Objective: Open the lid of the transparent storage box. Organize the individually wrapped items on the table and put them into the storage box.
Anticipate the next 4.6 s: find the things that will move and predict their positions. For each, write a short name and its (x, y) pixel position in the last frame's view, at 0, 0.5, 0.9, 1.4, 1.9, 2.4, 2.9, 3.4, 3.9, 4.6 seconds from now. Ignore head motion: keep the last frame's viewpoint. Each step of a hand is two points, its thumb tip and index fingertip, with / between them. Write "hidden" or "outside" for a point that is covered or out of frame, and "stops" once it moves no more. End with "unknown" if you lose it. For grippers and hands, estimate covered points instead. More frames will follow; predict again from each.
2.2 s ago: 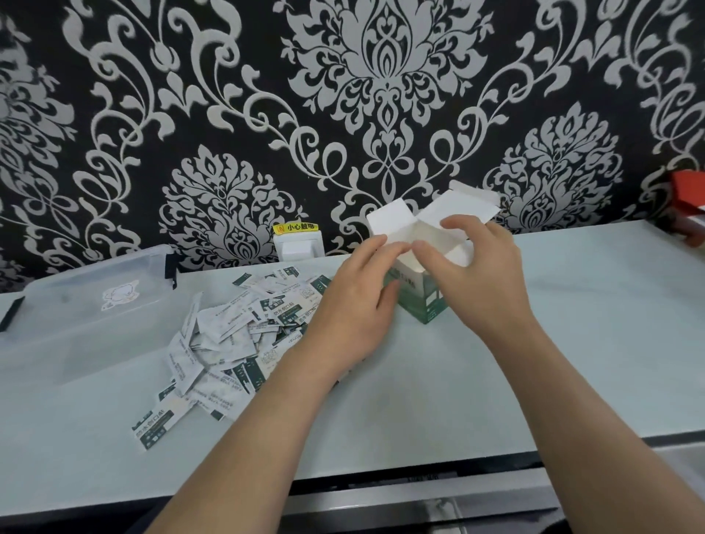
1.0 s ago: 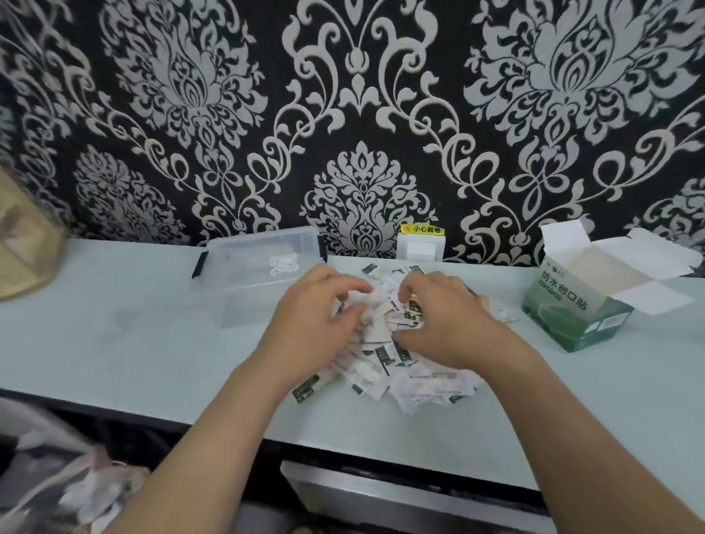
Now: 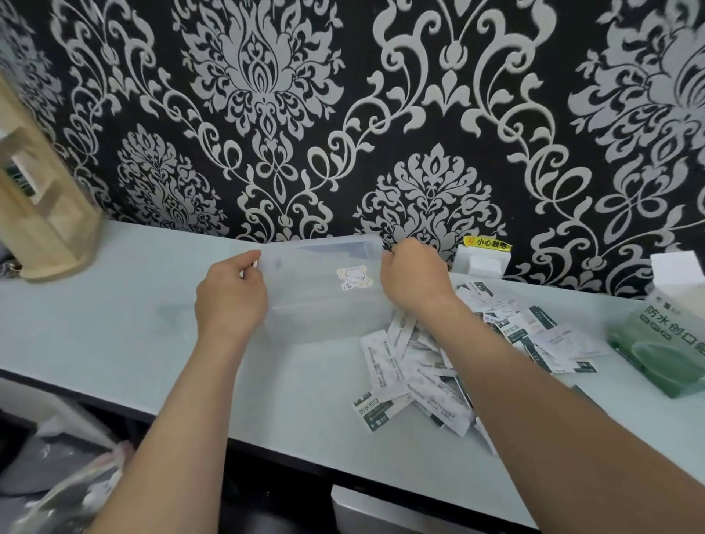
transparent storage box: (322, 297) (319, 301) (303, 294) (299, 287) (284, 283) (279, 273) (297, 286) stops
transparent lid with sticker: (322, 271) (318, 274) (300, 268) (340, 220) (422, 268) (345, 300) (319, 319) hidden hidden hidden
stack of wrapped bandages: hidden hidden hidden hidden hidden hidden hidden hidden (509, 340) (523, 286)
left hand: (247, 269)/(258, 249) (240, 270)/(261, 285) (249, 267)/(249, 277) (260, 241)/(261, 213) (278, 305)/(297, 279) (267, 291)/(292, 272) (293, 291)/(312, 274) (471, 344)/(462, 299) (439, 308)/(440, 287) (445, 304)/(445, 295)
right hand: (396, 259)/(395, 277) (400, 254)/(391, 269) (366, 269)/(375, 279) (406, 238)/(392, 243) (493, 260)/(488, 249) (403, 288)/(403, 261) (453, 283)/(433, 261) (484, 363)/(476, 303) (498, 351)/(486, 312) (532, 282)/(506, 279)

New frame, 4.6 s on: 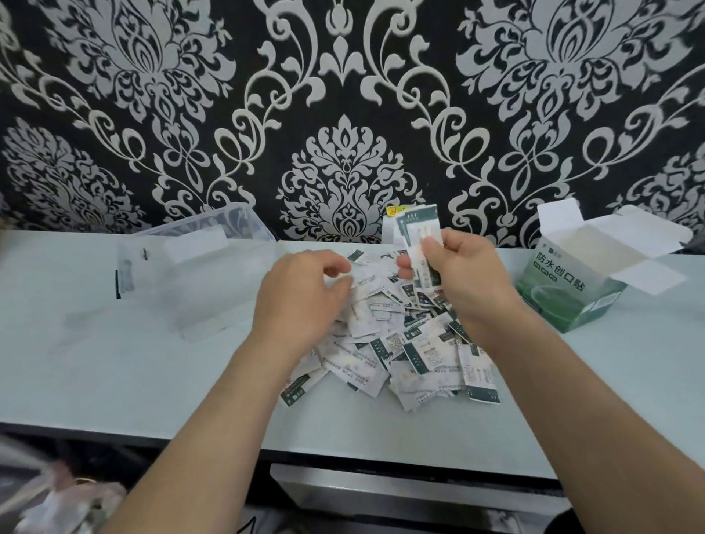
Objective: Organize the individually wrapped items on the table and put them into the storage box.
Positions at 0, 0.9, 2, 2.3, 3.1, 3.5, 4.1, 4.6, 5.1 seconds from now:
stack of wrapped bandages: (422, 244) (410, 281) (384, 307) (395, 282) (368, 288) (449, 263) (423, 298) (413, 291) (373, 260)
left hand: (351, 270)/(352, 262) (314, 271)/(313, 245) (335, 274)/(382, 273) (336, 315)/(308, 301) (342, 273)/(338, 226) (381, 293)/(364, 274) (384, 303)/(366, 285) (347, 295)/(350, 300) (341, 252)/(333, 224)
right hand: (427, 239)/(407, 239) (402, 284)/(393, 270) (358, 268)/(333, 279) (374, 272)/(355, 261) (359, 243)/(323, 271) (432, 256)/(426, 253) (412, 300)/(414, 298) (392, 296)/(394, 291) (373, 220)/(343, 247)

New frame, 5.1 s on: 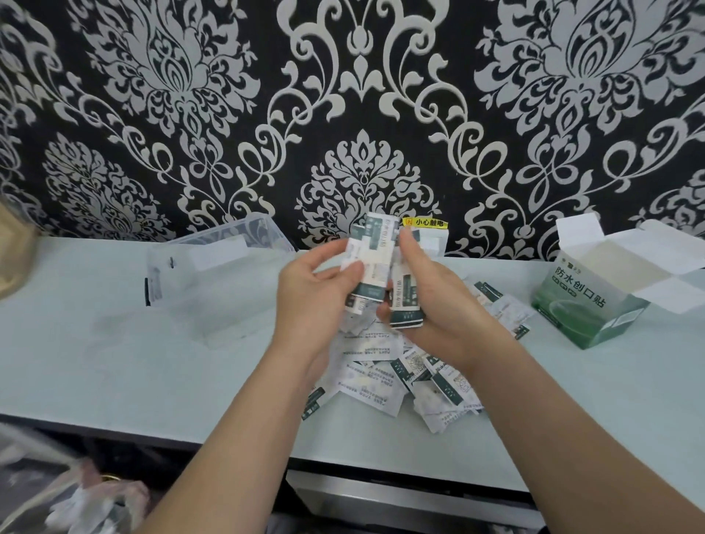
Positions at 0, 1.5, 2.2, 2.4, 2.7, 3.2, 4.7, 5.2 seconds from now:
stack of wrapped bandages: (391, 273) (378, 287) (354, 280) (345, 275) (319, 287) (262, 262) (196, 295) (199, 309)
left hand: (360, 265)/(353, 237) (376, 279)/(383, 270) (341, 254)/(357, 248) (310, 248)/(329, 233) (298, 249)/(320, 240) (294, 291)/(262, 201) (149, 278)/(164, 258) (119, 244)/(134, 219)
right hand: (392, 234)/(362, 260) (384, 273)/(378, 278) (363, 278)/(364, 272) (361, 280)/(363, 268) (311, 311)/(340, 302) (256, 279)/(271, 275) (213, 296)/(214, 291) (216, 259)/(217, 273)

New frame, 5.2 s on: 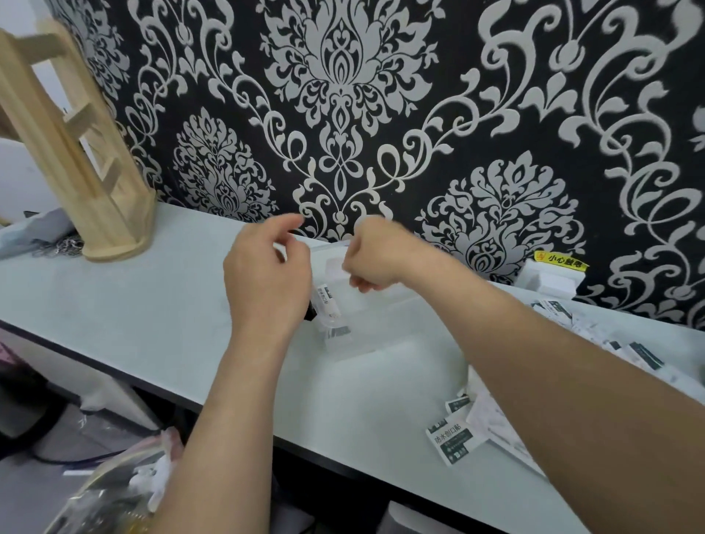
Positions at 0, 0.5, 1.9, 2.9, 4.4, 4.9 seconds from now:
stack of wrapped bandages: hidden hidden (594, 321) (582, 308) (582, 377) (605, 361)
left hand: (289, 234)/(302, 211) (508, 380)/(492, 351) (530, 334)/(511, 342) (584, 296)/(593, 309) (558, 269)/(553, 322) (520, 464)/(531, 360)
right hand: (355, 262)/(353, 277) (530, 357)/(517, 329) (597, 339)/(590, 340) (583, 295)/(548, 296) (571, 350)/(567, 362) (576, 345)/(597, 351)

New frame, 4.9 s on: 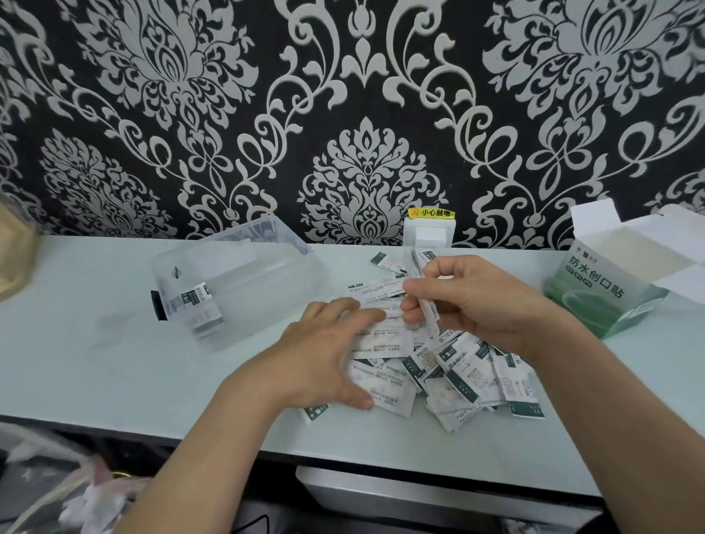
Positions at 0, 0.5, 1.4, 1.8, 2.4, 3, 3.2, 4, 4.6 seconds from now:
stack of wrapped bandages: (425, 295) (419, 306) (389, 257) (371, 278) (395, 324) (418, 319) (410, 308) (374, 291) (370, 304)
left hand: (377, 402)/(388, 309) (351, 360)/(356, 325) (366, 289)/(352, 264) (408, 305)/(379, 264) (418, 361)/(417, 257) (446, 391)/(452, 254) (423, 348)/(439, 257) (381, 258)/(384, 278) (350, 227)/(356, 276)
right hand: (400, 287)/(419, 288) (394, 301)/(414, 298) (386, 267)/(378, 248) (373, 293)/(355, 270) (376, 317)/(352, 301) (380, 270)/(358, 279) (381, 302)/(369, 301) (352, 307)/(360, 266) (366, 306)/(373, 316)

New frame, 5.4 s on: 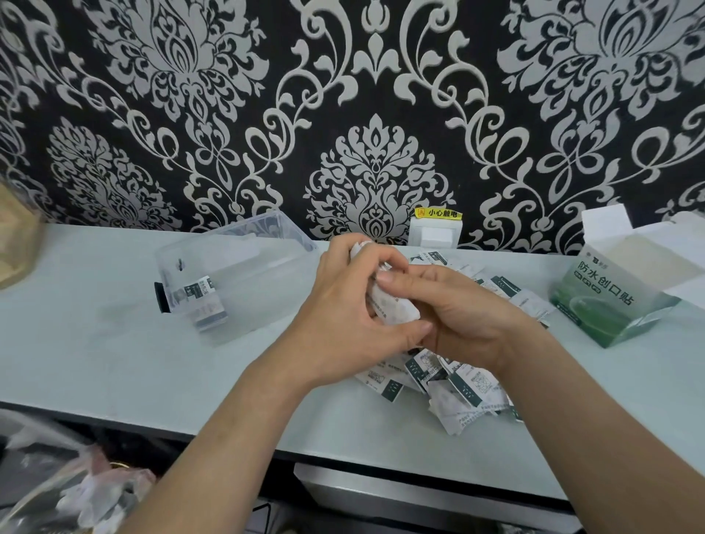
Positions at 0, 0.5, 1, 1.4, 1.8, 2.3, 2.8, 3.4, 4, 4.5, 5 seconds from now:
stack of wrapped bandages: (386, 292) (350, 283) (221, 229) (223, 275) (226, 289) (226, 290) (230, 291) (229, 292) (226, 293) stops
stack of wrapped bandages: hidden hidden hidden hidden hidden hidden hidden hidden (364, 324) (392, 318) (364, 284)
left hand: (432, 328)/(416, 264) (391, 316)/(382, 272) (213, 227)/(203, 209) (190, 255)/(200, 281) (195, 270)/(193, 292) (171, 226)/(187, 223) (214, 269)/(243, 247) (216, 288)/(240, 267) (283, 198)/(302, 201) (349, 339)/(381, 312) (328, 274)/(340, 269)
right hand: (375, 279)/(360, 295) (346, 292)/(338, 286) (217, 241)/(232, 234) (235, 277)/(242, 266) (232, 269)/(235, 279) (241, 248)/(235, 252) (259, 288)/(250, 253) (256, 282)/(257, 275) (313, 240)/(304, 248) (403, 333)/(393, 306) (388, 293)/(378, 276)

